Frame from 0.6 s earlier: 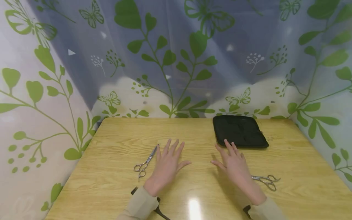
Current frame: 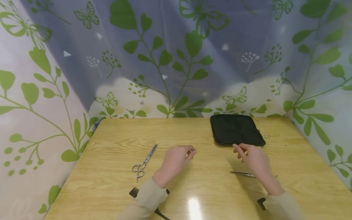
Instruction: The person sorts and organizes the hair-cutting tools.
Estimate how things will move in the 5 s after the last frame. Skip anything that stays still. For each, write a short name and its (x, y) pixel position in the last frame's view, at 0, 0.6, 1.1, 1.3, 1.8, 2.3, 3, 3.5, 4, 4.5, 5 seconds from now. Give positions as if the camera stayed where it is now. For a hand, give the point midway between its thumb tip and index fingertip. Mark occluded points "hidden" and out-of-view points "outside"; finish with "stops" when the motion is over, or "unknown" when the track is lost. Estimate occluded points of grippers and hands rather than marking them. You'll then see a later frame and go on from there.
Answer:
black zippered tool case: (237, 130) (237, 130) (236, 129) (236, 130) (234, 131) (232, 134) (225, 140) (223, 141) (218, 143) (212, 144) (207, 146)
left hand: (194, 149) (202, 143) (201, 140) (202, 140) (204, 143) (205, 148) (203, 145) (200, 146) (195, 148) (189, 148) (184, 150)
right hand: (231, 148) (256, 131) (257, 134) (256, 136) (254, 138) (252, 141) (246, 145) (244, 146) (240, 148) (234, 151) (229, 153)

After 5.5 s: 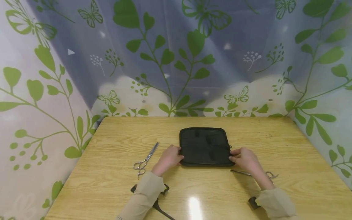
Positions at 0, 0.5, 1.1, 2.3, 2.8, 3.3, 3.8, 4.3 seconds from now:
black zippered tool case: (205, 147) (203, 148) (200, 149) (197, 154) (196, 157) (195, 159) (194, 161) (194, 163)
left hand: (182, 150) (181, 151) (178, 153) (174, 159) (173, 161) (171, 163) (170, 166) (170, 167)
right hand: (227, 153) (225, 155) (223, 156) (220, 161) (219, 164) (219, 166) (218, 168) (218, 170)

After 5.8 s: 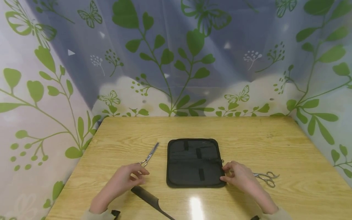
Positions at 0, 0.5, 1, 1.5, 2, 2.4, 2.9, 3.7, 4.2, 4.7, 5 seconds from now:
black tail comb: (156, 205) (156, 204) (155, 204) (156, 204) (158, 200) (157, 200) (161, 188) (179, 172) (187, 171) stops
left hand: (149, 175) (145, 188) (143, 189) (145, 189) (146, 188) (147, 186) (150, 177) (168, 163) (176, 163) stops
right hand: (219, 171) (219, 171) (219, 171) (219, 171) (219, 171) (219, 167) (219, 162) (207, 157) (204, 162) (204, 173) (205, 173)

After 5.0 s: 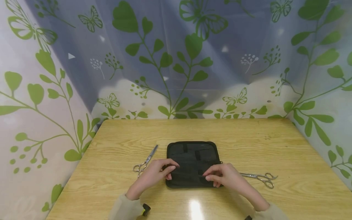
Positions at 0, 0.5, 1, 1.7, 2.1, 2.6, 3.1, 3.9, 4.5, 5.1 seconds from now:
black tail comb: (188, 172) (185, 167) (184, 164) (179, 161) (171, 162) (166, 169) (168, 171) (168, 173) (170, 174) (173, 174)
left hand: (177, 164) (174, 157) (171, 155) (162, 152) (154, 155) (149, 159) (153, 162) (155, 167) (155, 170) (158, 169)
right hand: (204, 174) (205, 169) (204, 170) (210, 162) (214, 162) (212, 169) (212, 170) stops

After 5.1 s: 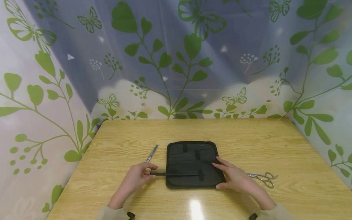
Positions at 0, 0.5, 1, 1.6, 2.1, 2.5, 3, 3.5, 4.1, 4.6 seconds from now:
black tail comb: (173, 174) (176, 174) (179, 174) (183, 174) (186, 174) (186, 173) (188, 173) (191, 173) stops
left hand: (157, 169) (160, 169) (163, 169) (167, 169) (169, 169) (169, 169) (171, 168) (174, 169) stops

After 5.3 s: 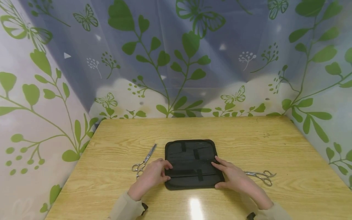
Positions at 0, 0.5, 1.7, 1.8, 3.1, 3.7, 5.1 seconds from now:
silver thinning scissors: (145, 161) (145, 161) (145, 161) (145, 160) (146, 159) (147, 160) (161, 149)
left hand: (171, 170) (171, 171) (155, 150) (152, 151) (146, 161) (147, 160) (165, 148)

